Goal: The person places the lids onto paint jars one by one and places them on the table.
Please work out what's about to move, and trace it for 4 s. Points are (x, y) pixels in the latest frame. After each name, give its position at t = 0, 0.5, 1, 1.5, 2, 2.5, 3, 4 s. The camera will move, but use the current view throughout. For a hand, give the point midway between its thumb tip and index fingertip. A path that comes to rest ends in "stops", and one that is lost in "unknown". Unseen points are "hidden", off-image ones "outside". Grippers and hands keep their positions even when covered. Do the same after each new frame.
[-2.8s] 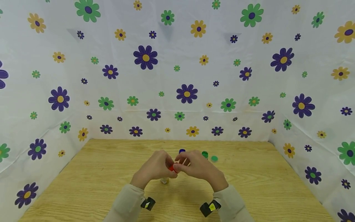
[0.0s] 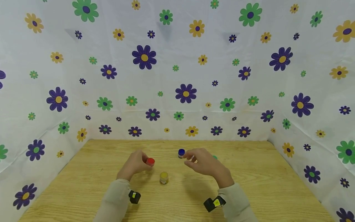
blue paint jar: (181, 154) (181, 154) (181, 154) (181, 154) (182, 153) (183, 152) (181, 150) (176, 162)
left hand: (148, 163) (145, 165) (146, 160) (167, 149) (174, 148) (177, 152) (175, 149) (173, 164)

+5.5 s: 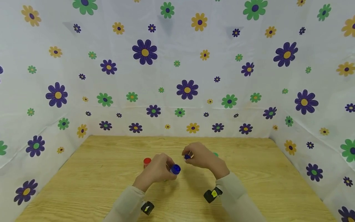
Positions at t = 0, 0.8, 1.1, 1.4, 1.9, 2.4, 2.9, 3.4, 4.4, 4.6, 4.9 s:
blue jar lid: (187, 157) (183, 168) (183, 170) (183, 171) (181, 171) stops
right hand: (178, 156) (175, 167) stops

